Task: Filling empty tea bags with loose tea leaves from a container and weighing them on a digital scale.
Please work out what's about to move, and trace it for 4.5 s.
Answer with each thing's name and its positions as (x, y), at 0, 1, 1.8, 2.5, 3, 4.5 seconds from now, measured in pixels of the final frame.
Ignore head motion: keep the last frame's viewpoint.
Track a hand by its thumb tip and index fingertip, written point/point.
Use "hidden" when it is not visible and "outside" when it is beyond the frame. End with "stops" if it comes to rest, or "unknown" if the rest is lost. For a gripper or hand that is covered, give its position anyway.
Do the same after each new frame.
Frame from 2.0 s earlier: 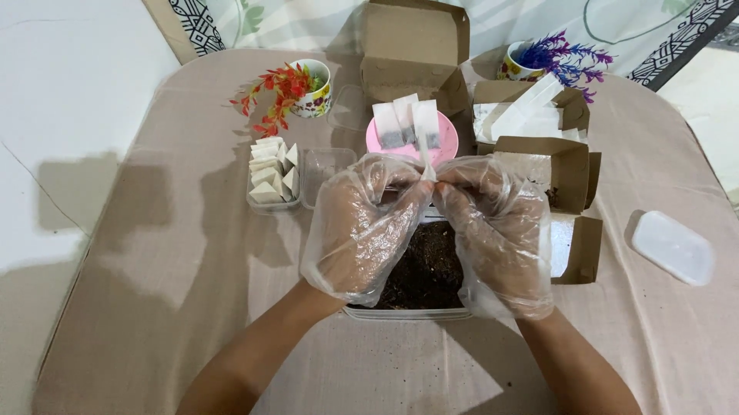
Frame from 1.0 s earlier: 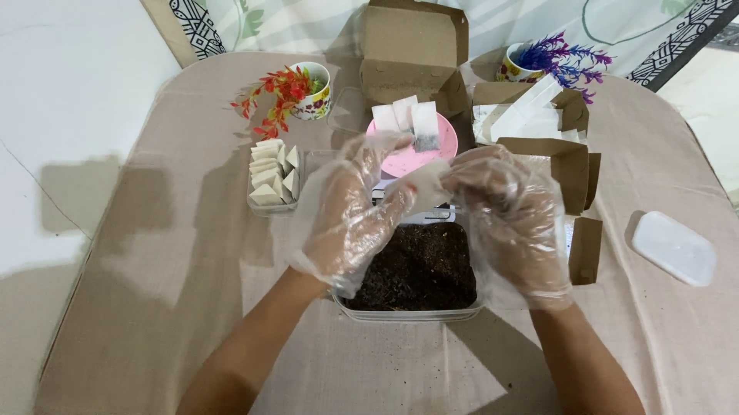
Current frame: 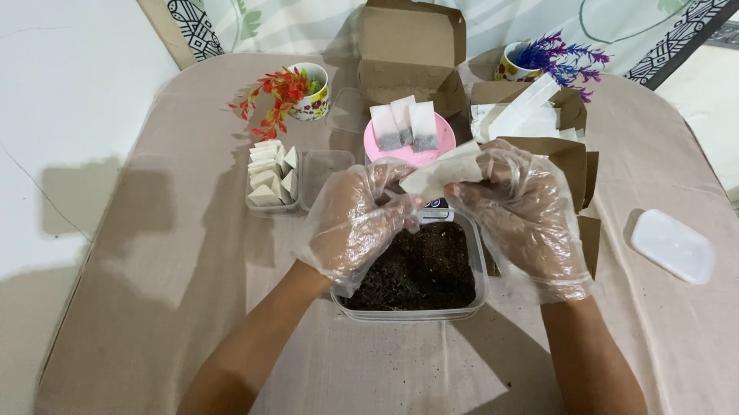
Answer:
white paper tea bag: (441, 173) (435, 177) (432, 169) (422, 156) (419, 157) (417, 166)
left hand: (426, 201)/(424, 182) (417, 182)/(428, 178) (420, 178)/(431, 171) (401, 194)/(418, 185) (404, 150)/(411, 158) (401, 171)/(411, 166)
right hand: (445, 189)/(443, 177) (446, 193)/(452, 186) (463, 179)/(456, 174) (457, 213)/(433, 222) (432, 246)/(430, 246) (441, 250)/(438, 242)

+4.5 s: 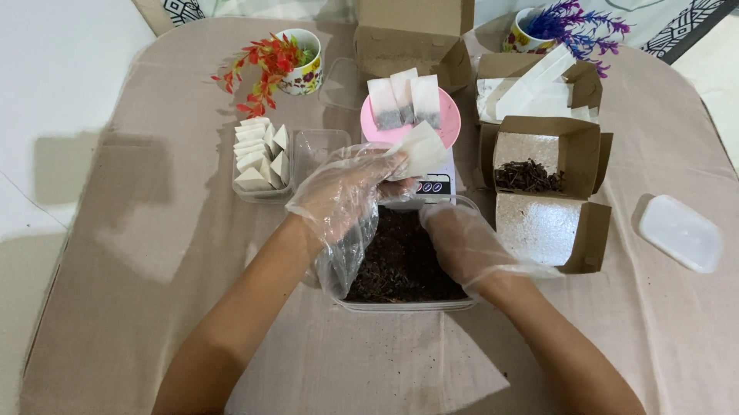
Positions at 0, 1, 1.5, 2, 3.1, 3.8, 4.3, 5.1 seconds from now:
white paper tea bag: (418, 151) (409, 168) (422, 194) (429, 206) (429, 210) (414, 187) (411, 187) (405, 184)
left hand: (401, 157)/(411, 150) (389, 173)/(401, 166) (407, 200)/(415, 196) (416, 211)/(420, 211) (420, 214)/(418, 216) (401, 191)/(407, 189) (400, 190)/(401, 179) (389, 188)/(391, 178)
right hand: (441, 239)/(438, 230) (425, 239)/(424, 238) (462, 213)/(454, 204) (457, 213)/(453, 202) (462, 212)/(450, 209) (433, 230)/(433, 229) (421, 245)/(418, 230) (427, 227)/(425, 233)

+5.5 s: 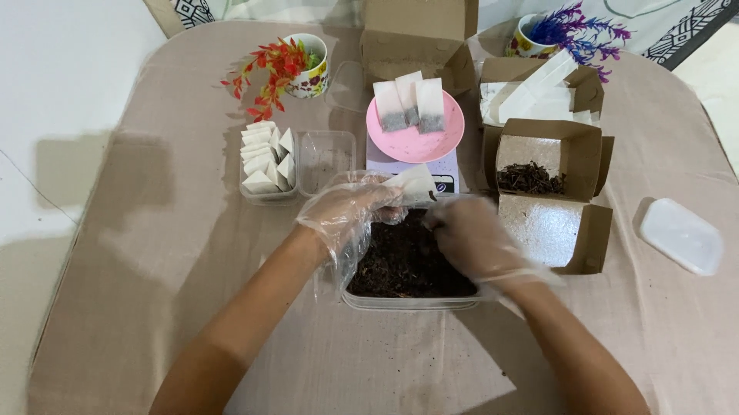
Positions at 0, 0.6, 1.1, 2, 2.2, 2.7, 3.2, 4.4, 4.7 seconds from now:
white paper tea bag: (415, 186) (433, 206) (432, 208) (436, 211) (434, 206) (434, 207) (449, 199) (433, 210) (419, 202)
left hand: (401, 190)/(402, 178) (420, 210)/(424, 201) (425, 209)/(428, 202) (424, 215)/(425, 205) (426, 205)/(424, 200) (422, 215)/(432, 201) (419, 237)/(431, 222) (426, 218)/(415, 217) (414, 212)/(406, 210)
right hand: (443, 228)/(434, 231) (461, 194)/(451, 187) (468, 198)/(457, 194) (462, 203)/(459, 197) (463, 204)/(463, 193) (449, 216)/(453, 204) (452, 213)/(458, 199) (441, 231)/(431, 212) (433, 238)/(429, 228)

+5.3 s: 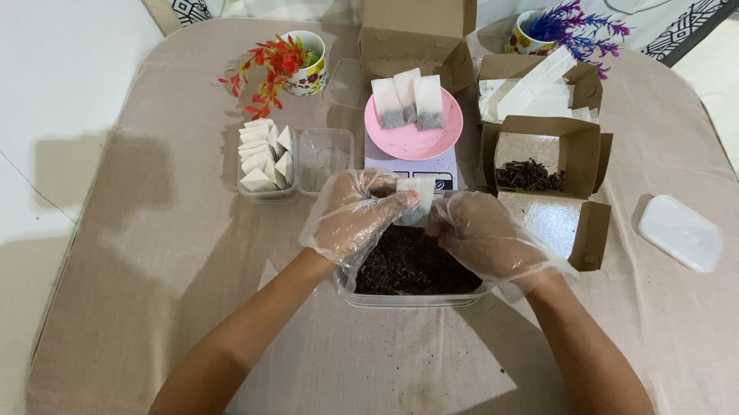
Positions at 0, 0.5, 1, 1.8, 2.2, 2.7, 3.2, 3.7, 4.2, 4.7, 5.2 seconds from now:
white paper tea bag: (417, 201) (417, 209) (426, 201) (409, 194) (417, 200) (415, 195) (414, 195) (420, 184) (418, 182) (424, 181) (434, 184)
left hand: (412, 201)/(402, 188) (416, 198)/(401, 195) (423, 195)/(409, 183) (410, 188)/(387, 198) (409, 191)/(396, 187) (412, 180)/(404, 184) (409, 178)/(407, 186) (423, 192)/(413, 172) (415, 193)/(401, 182) (412, 194)/(397, 181) (434, 199)/(425, 188)
right hand: (436, 238)/(431, 232) (430, 238)/(425, 222) (424, 226)/(421, 211) (431, 222)/(418, 215) (425, 211)/(422, 222) (428, 216)/(418, 213) (422, 207)/(422, 208) (426, 202)/(437, 215) (427, 195)/(431, 191) (444, 200)/(445, 173) (439, 199)/(443, 177)

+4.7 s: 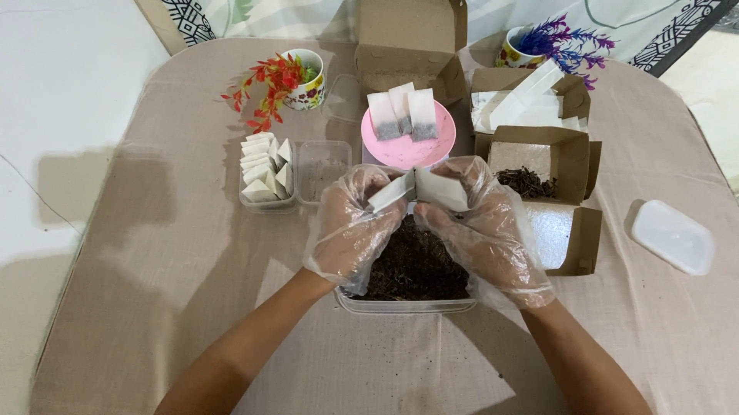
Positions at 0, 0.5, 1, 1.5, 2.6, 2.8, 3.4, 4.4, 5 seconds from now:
white paper tea bag: (418, 189) (426, 192) (428, 190) (428, 192) (418, 179) (415, 180) (426, 193) (419, 212) (432, 122)
left hand: (407, 203)/(392, 190) (426, 206)/(418, 196) (421, 205)/(412, 200) (415, 207)/(408, 198) (412, 201)/(402, 171) (407, 194)/(407, 191) (423, 200)/(411, 199) (430, 221)/(420, 221) (418, 230)/(411, 238)
right hand: (437, 208)/(438, 181) (432, 206)/(435, 186) (432, 195)/(437, 182) (422, 189)/(429, 184) (415, 198)/(418, 190) (414, 208)/(407, 203) (403, 213)/(415, 212) (423, 207)/(425, 208) (444, 118)/(445, 109)

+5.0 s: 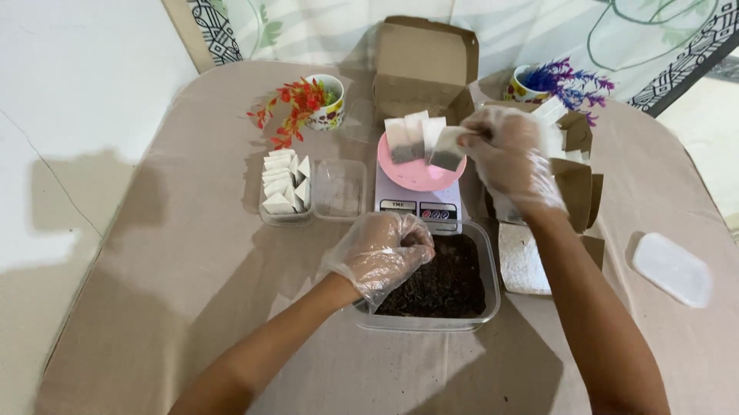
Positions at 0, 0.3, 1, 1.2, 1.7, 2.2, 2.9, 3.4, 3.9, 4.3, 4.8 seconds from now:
white paper tea bag: (398, 139) (398, 139) (398, 139) (398, 139) (398, 139) (393, 142) (418, 199) (421, 193) (422, 215) stops
left hand: (433, 247)/(426, 254) (427, 244)/(420, 254) (418, 234)/(407, 246) (412, 237)/(407, 248) (419, 257)/(421, 251) (413, 255)/(415, 252) (424, 210)/(413, 192) (423, 201)/(410, 194) (428, 203)/(419, 200) (411, 205)/(417, 198) (421, 206)/(414, 198)
right hand: (459, 145)/(460, 136) (456, 142)/(453, 139) (437, 255)/(441, 256) (447, 255)/(439, 254) (398, 132)/(404, 118) (384, 126)/(387, 121) (428, 188)/(427, 190) (425, 196)/(430, 193) (425, 205)/(427, 201) (433, 205)/(429, 192) (421, 205)/(419, 193)

